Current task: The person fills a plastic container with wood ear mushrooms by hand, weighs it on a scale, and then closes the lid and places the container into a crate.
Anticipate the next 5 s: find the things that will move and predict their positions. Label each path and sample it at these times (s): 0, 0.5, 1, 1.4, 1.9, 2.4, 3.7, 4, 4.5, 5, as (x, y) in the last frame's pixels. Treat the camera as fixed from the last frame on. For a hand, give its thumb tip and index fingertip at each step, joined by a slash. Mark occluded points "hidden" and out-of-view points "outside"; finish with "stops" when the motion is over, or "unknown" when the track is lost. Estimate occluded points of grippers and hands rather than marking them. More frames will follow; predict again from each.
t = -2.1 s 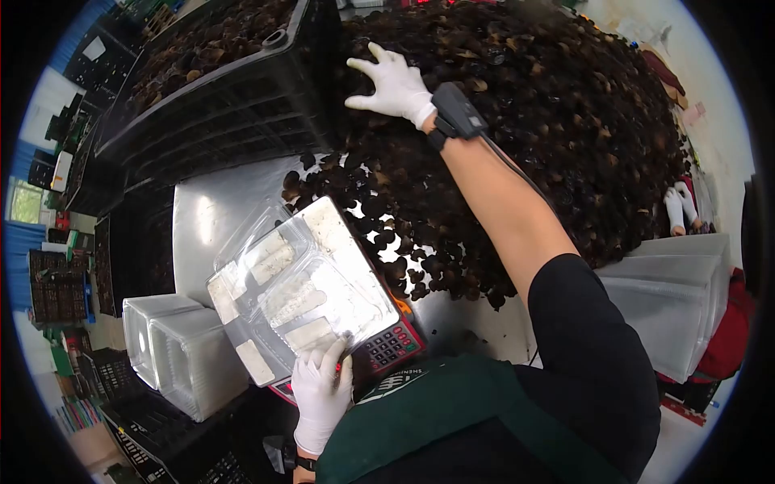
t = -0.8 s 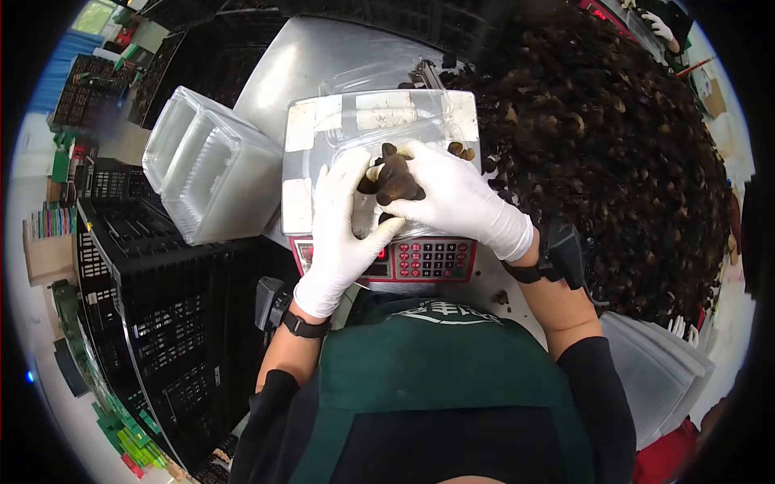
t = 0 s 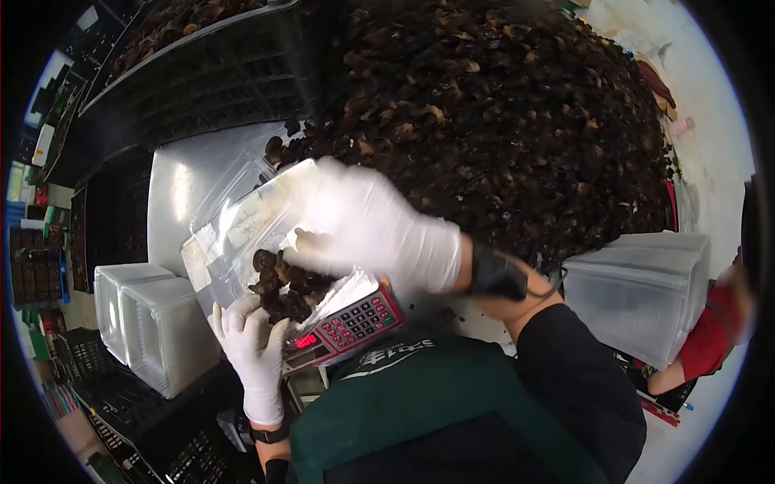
clear plastic clamshell container: (276, 252) (275, 258) (275, 258) (275, 258) (275, 258) (275, 258) (275, 258) (279, 233) (268, 242) (263, 232)
handful of wood ear mushrooms: hidden (427, 82) (471, 128) (469, 135) (465, 145) (285, 273) (291, 263) stops
left hand: (283, 324)/(266, 319) (270, 315)/(258, 310) (264, 321)/(257, 314) (263, 331)/(256, 316) (252, 333)/(245, 322) (241, 331)/(211, 310) (180, 274)/(156, 251) (205, 212)/(180, 195) (208, 221)/(186, 198) (188, 227)/(171, 206)
right hand: (293, 243)/(278, 209) (419, 88)/(419, 74) (464, 129)/(459, 120) (403, 158)/(402, 117) (444, 116)/(433, 114) (275, 313)/(252, 296) (475, 186)/(470, 179) (473, 188)/(467, 177) (476, 185)/(472, 165) (458, 172)/(452, 157)

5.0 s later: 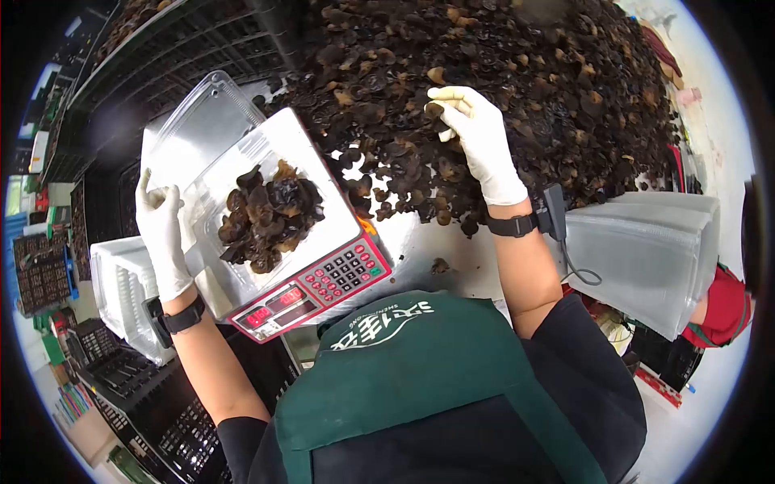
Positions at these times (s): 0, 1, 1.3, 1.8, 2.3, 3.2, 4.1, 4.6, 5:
clear plastic clamshell container: (246, 188) (270, 212) (280, 201) (273, 280) (213, 350) (193, 472) hidden hidden hidden
clear plastic clamshell container: hidden hidden hidden hidden hidden hidden (124, 282) (237, 209) (239, 207)
left hand: (172, 189)/(155, 171) (238, 292)/(213, 258) (246, 280)/(222, 249) (201, 376)/(156, 331) (199, 424)/(156, 392) (189, 476)/(183, 475) (145, 320)/(140, 318) (263, 270)/(260, 251) (286, 268)/(279, 241)
right hand: (439, 109)/(431, 93) (325, 199)/(313, 167) (321, 203)/(312, 171) (313, 278)/(277, 229) (227, 346)/(198, 314) (310, 222)/(289, 198) (505, 190)/(492, 173) (459, 212)/(473, 162) (447, 180)/(457, 168)

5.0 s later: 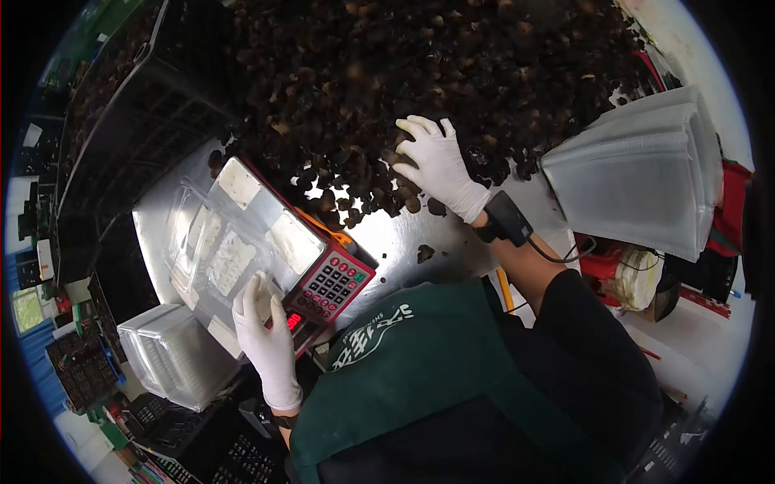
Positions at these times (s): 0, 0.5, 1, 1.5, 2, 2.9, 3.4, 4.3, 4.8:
handful of wood ear mushrooms: hidden hidden hidden hidden (415, 120) (222, 286) (243, 284) stops
left hand: (271, 299)/(256, 277) (267, 297)/(255, 275) (264, 301)/(255, 279) (267, 302)/(254, 280) (227, 319)/(210, 302) (207, 318)/(191, 311) (313, 331)/(300, 309) (229, 277)/(217, 256) (221, 317)/(200, 298)
right hand: (399, 169)/(405, 154) (536, 245)/(545, 240) (433, 181)/(432, 146) (388, 143)/(377, 101) (395, 108)/(387, 106) (217, 289)/(187, 268) (329, 293)/(309, 279) (390, 205)/(350, 163) (365, 114)/(358, 127)

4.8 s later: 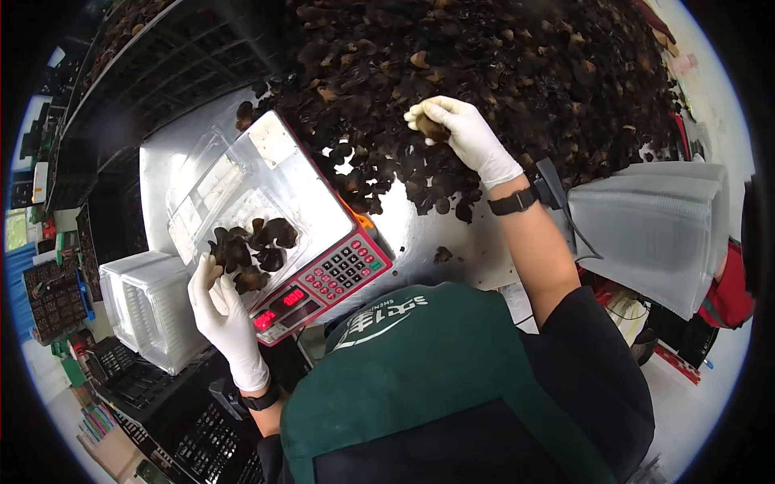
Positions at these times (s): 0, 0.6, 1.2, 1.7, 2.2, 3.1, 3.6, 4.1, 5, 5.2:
handful of wood ear mushrooms: (431, 126) (454, 87) (363, 70) (374, 63) (374, 75) (431, 118) (462, 145) (475, 132) (280, 190) (237, 193)
left hand: (223, 280)/(204, 255) (223, 278)/(209, 254) (220, 280)/(207, 257) (220, 280)/(208, 257) (219, 280)/(208, 260) (235, 263)/(228, 238) (242, 273)/(236, 248) (222, 277)/(212, 254) (271, 241)/(254, 235) (240, 255)/(221, 232)
right hand: (425, 104)/(413, 114) (441, 56)/(433, 61) (347, 76)/(363, 72) (350, 76)/(362, 61) (364, 83)/(362, 67) (541, 262)/(540, 243) (462, 153)/(467, 139) (473, 96)/(451, 102) (247, 156)/(231, 175) (203, 210)/(205, 197)

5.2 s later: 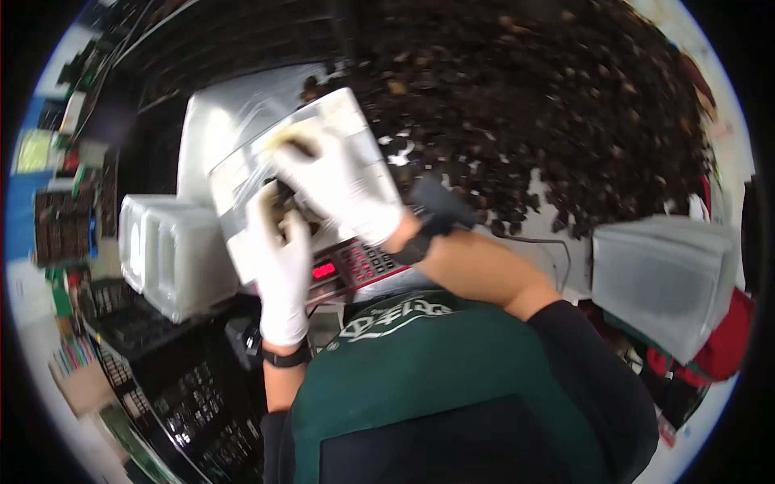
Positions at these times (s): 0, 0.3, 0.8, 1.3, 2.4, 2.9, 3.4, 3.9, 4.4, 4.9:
clear plastic clamshell container: (279, 175) (279, 175) (321, 164) (319, 174) (306, 181) (298, 189) (326, 169) (323, 160) (290, 162) (291, 162)
handful of wood ear mushrooms: (297, 155) (278, 189) (338, 182) stops
left hand: (291, 213)/(277, 186) (280, 215)/(246, 185) (327, 218)/(313, 170) (228, 245)/(205, 223) (226, 246)/(211, 221) (210, 204)/(199, 181) (250, 144)/(229, 123) (233, 176)/(223, 149) (201, 168)/(195, 148) (206, 174)/(193, 151)
right hand: (272, 157)/(273, 146) (280, 205)/(270, 156) (409, 105)/(402, 75) (444, 70)/(450, 63) (307, 111)/(308, 101) (502, 82)/(497, 92) (402, 185)/(396, 171) (438, 144)/(435, 131) (394, 92)/(399, 80) (403, 97)/(399, 78)

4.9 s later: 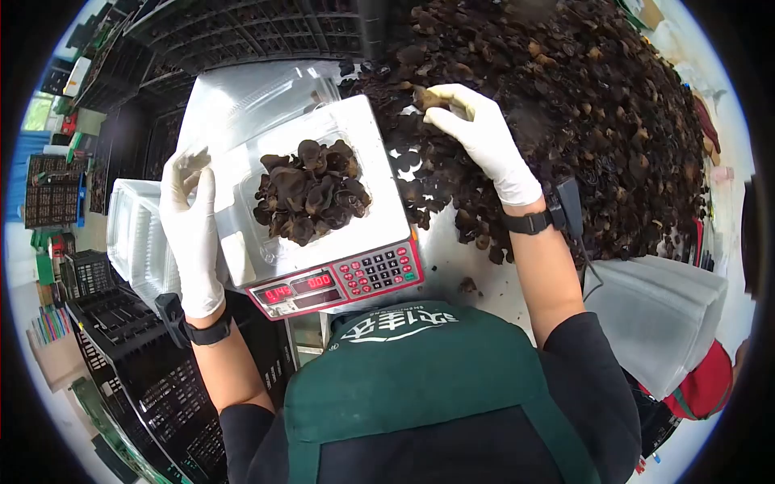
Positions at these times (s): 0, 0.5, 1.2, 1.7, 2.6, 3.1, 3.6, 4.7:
clear plastic clamshell container: (300, 167) (300, 167) (300, 167) (300, 167) (305, 178) (314, 191) (340, 210) (172, 460)
wood ear mushroom piece: (427, 99) (327, 196) (396, 233) hidden hidden hidden hidden hidden
left hand: (209, 171)/(196, 144) (326, 204)/(320, 180) (329, 220)/(334, 198) (229, 147)/(212, 124) (212, 187)/(209, 162) (269, 268)/(266, 238) (292, 296)/(258, 251) (177, 470)/(174, 466)
right hand: (428, 117)/(425, 95) (339, 211)/(326, 184) (410, 242)/(396, 226) (517, 271)/(510, 252) (369, 181)/(360, 141) (386, 191)/(373, 173) (377, 232)/(370, 207) (318, 277)/(291, 250)

